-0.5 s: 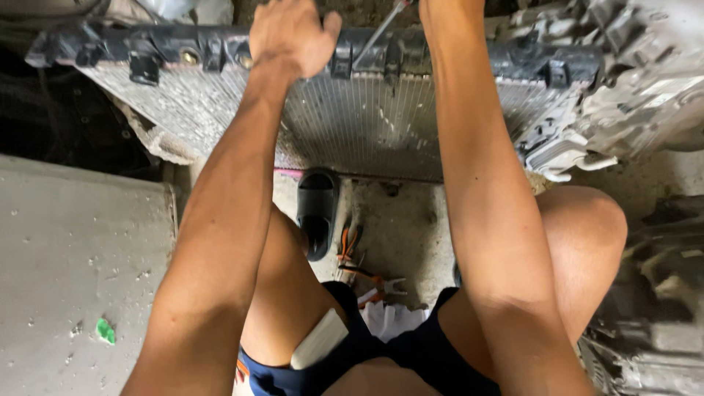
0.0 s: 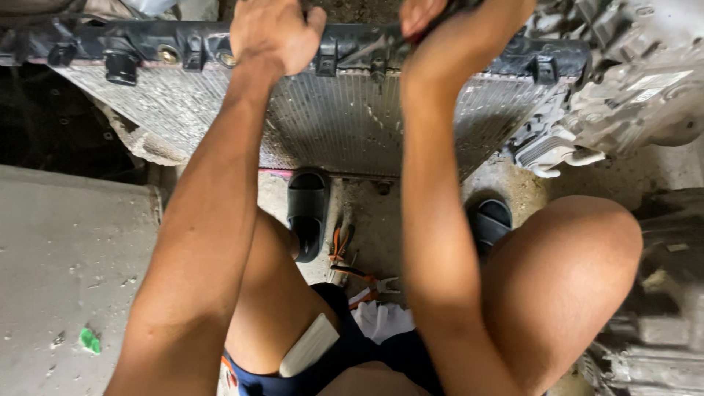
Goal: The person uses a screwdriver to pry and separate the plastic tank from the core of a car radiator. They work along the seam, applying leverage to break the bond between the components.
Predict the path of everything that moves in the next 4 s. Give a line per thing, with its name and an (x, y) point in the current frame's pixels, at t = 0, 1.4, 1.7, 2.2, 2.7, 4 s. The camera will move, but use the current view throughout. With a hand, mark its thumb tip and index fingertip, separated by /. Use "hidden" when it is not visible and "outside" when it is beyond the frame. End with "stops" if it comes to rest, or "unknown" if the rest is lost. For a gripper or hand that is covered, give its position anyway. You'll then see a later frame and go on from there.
screwdriver with red and black handle: (405, 35) hidden (408, 73) (417, 14) outside (417, 40)
left hand: (318, 10)/(298, 24) (318, 9)/(294, 10) (321, 12)/(291, 28) (321, 13)/(293, 25) (319, 5)/(295, 26) (300, 16)/(270, 25)

